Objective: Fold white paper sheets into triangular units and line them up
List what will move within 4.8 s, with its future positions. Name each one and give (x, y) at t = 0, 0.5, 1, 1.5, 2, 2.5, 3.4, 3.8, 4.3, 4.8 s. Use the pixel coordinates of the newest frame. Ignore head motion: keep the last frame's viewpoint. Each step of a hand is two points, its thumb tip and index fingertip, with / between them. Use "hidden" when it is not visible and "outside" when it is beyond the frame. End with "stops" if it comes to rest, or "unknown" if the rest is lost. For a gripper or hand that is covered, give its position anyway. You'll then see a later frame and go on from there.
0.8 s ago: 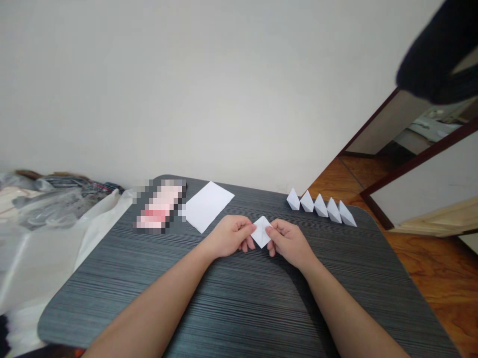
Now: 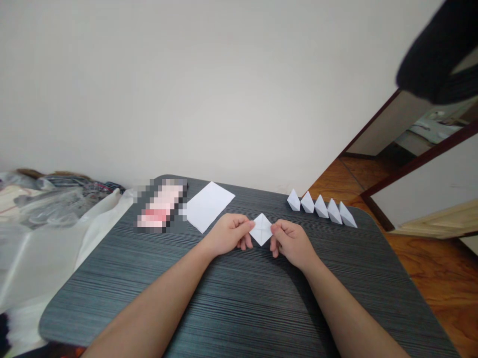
folded white paper boat: (261, 230) (261, 232) (263, 240) (264, 241) (260, 230) (261, 231) (255, 231) (255, 233) (256, 229) (258, 228)
left hand: (255, 223)/(251, 237) (257, 225)/(254, 236) (261, 234)/(263, 242) (260, 230)/(258, 244) (255, 222)/(251, 237) (256, 225)/(254, 238) (256, 225)/(254, 234) (256, 227)/(256, 237) (258, 227)/(259, 238) (261, 232)/(261, 241)
right hand: (272, 225)/(273, 241) (275, 226)/(267, 230) (270, 232)/(265, 234) (268, 231)/(261, 222) (270, 227)/(269, 236) (271, 227)/(270, 236) (265, 239)/(256, 234) (264, 240)/(255, 237) (266, 235)/(261, 237) (267, 231)/(265, 227)

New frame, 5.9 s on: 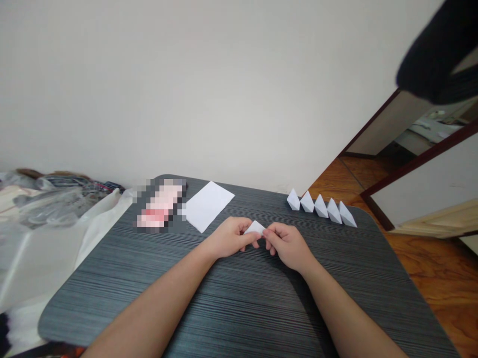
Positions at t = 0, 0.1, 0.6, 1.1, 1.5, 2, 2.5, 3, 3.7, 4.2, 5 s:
folded white paper boat: (255, 229) (255, 229) (255, 230) (255, 230) (260, 225) (264, 221) (262, 221) (259, 229) (262, 239) stops
left hand: (259, 234)/(258, 241) (259, 236)/(258, 244) (259, 236)/(258, 245) (259, 236)/(259, 244) (259, 230)/(258, 241) (255, 222)/(256, 235) (252, 219)/(254, 234) (256, 226)/(255, 236) (260, 231)/(258, 242) (261, 234)/(261, 231) (264, 242)/(264, 237)
right hand: (266, 232)/(268, 245) (265, 233)/(268, 246) (263, 235)/(265, 244) (265, 233)/(268, 245) (271, 228)/(273, 242) (276, 223)/(276, 236) (275, 223)/(277, 237) (270, 229)/(272, 241) (268, 233)/(272, 244) (263, 235)/(264, 238) (263, 235)/(265, 238)

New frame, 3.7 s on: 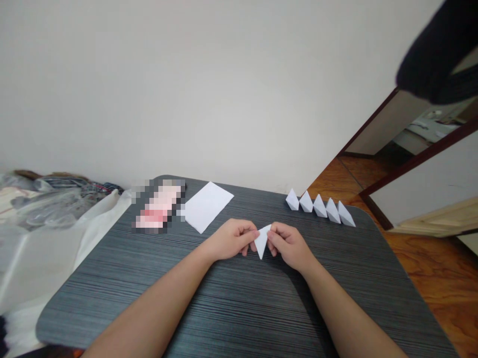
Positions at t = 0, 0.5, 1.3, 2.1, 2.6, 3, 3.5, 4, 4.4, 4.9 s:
folded white paper boat: (262, 240) (261, 239) (261, 237) (259, 231) (258, 227) (256, 229) (257, 231) (257, 235) (258, 237) (260, 239)
left hand: (260, 232)/(258, 242) (260, 234)/(261, 231) (264, 242)/(264, 237) (256, 231)/(261, 219) (258, 228)/(260, 220) (261, 235)/(260, 234) (261, 236)/(260, 242) (261, 239)/(260, 248) stops
right hand: (268, 233)/(272, 244) (263, 235)/(264, 238) (263, 236)/(265, 239) (270, 230)/(259, 223) (268, 233)/(258, 228) (266, 232)/(266, 228) (266, 232)/(265, 241) stops

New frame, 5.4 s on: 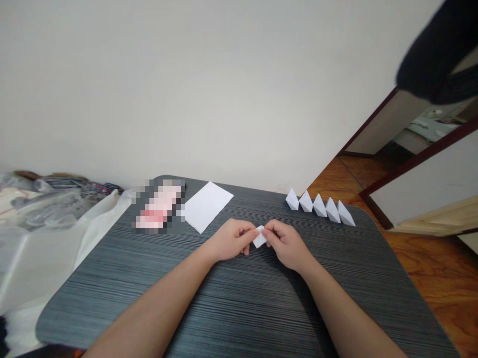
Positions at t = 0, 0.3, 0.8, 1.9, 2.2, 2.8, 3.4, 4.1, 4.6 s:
folded white paper boat: (259, 238) (256, 241) (256, 242) (258, 224) (256, 220) (259, 220) (258, 225) (261, 227) (261, 230)
left hand: (259, 232)/(256, 246) (258, 231)/(257, 243) (258, 230)/(258, 240) (248, 213)/(247, 218) (243, 209)/(242, 213) (244, 210)/(244, 215) (256, 229)/(260, 225) (257, 225)/(260, 231) (259, 231)/(260, 237)
right hand: (264, 232)/(266, 240) (262, 234)/(265, 243) (262, 235)/(262, 241) (271, 223)/(269, 224) (274, 222)/(270, 223) (273, 222)/(271, 226) (273, 226)/(268, 227) (267, 229)/(266, 229) (265, 231)/(262, 235)

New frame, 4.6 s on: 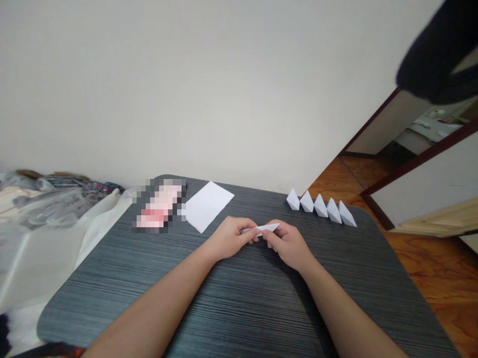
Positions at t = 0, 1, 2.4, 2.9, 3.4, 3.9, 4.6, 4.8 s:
left hand: (259, 231)/(261, 236) (261, 236)/(259, 244) (259, 235)/(257, 246) (258, 234)/(256, 246) (260, 233)/(258, 246) (261, 236)/(260, 246) (260, 232)/(260, 243) (260, 231)/(259, 241)

